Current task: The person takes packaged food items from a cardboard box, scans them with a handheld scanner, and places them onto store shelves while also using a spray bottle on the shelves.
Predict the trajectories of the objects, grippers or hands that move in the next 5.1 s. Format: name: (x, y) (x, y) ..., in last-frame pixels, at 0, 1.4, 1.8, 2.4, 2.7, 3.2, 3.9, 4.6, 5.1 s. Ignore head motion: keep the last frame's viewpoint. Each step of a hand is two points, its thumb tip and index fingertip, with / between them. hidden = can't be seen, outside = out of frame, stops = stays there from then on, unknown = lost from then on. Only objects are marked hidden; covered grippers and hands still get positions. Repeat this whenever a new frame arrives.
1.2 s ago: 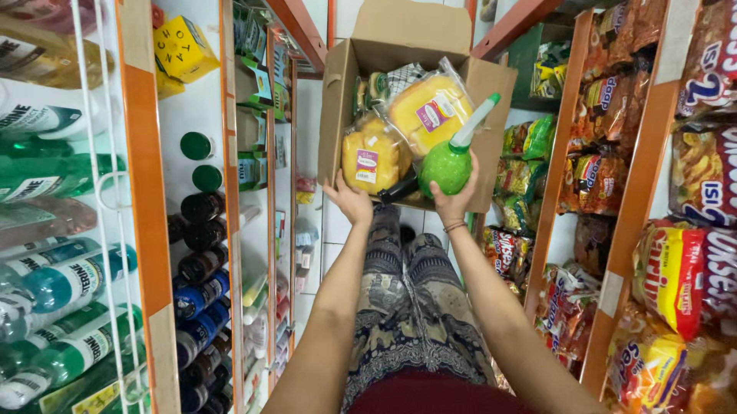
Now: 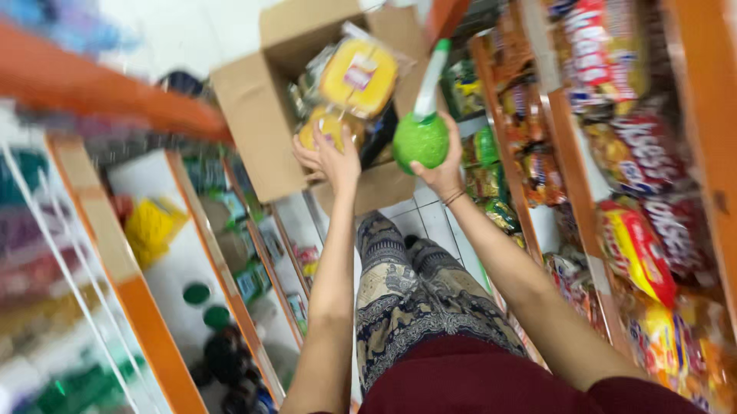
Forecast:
green spray bottle with white nozzle: (421, 132) outside outside outside outside hidden hidden outside (510, 139)
left hand: (346, 128)/(313, 119) outside outside outside unknown
right hand: (408, 161)/(439, 111) (685, 278)/outside outside outside outside outside unknown

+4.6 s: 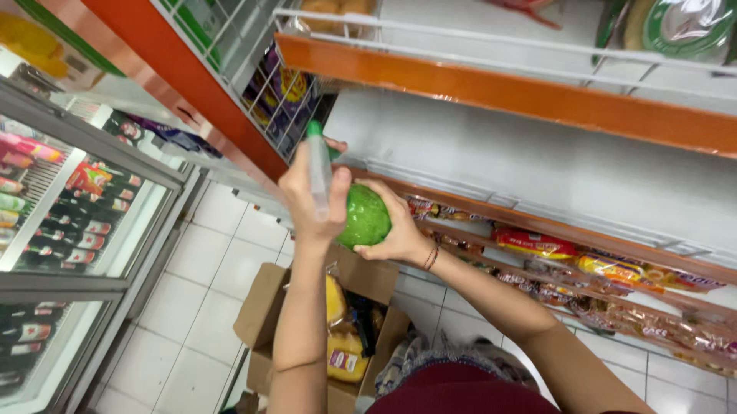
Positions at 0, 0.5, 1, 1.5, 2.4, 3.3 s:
green spray bottle with white nozzle: (355, 209) (401, 276) (518, 308) (670, 368) (522, 316) (285, 333)
left hand: (346, 167)/(334, 146) (410, 252)/(400, 232) (555, 297)/(550, 269) outside (557, 317)/(540, 283) (288, 352)/(273, 343)
right hand: (358, 247)/(361, 182) (396, 301)/(411, 255) (490, 327)/(524, 290) (609, 368)/(672, 352) (494, 332)/(514, 287) (312, 340)/(288, 316)

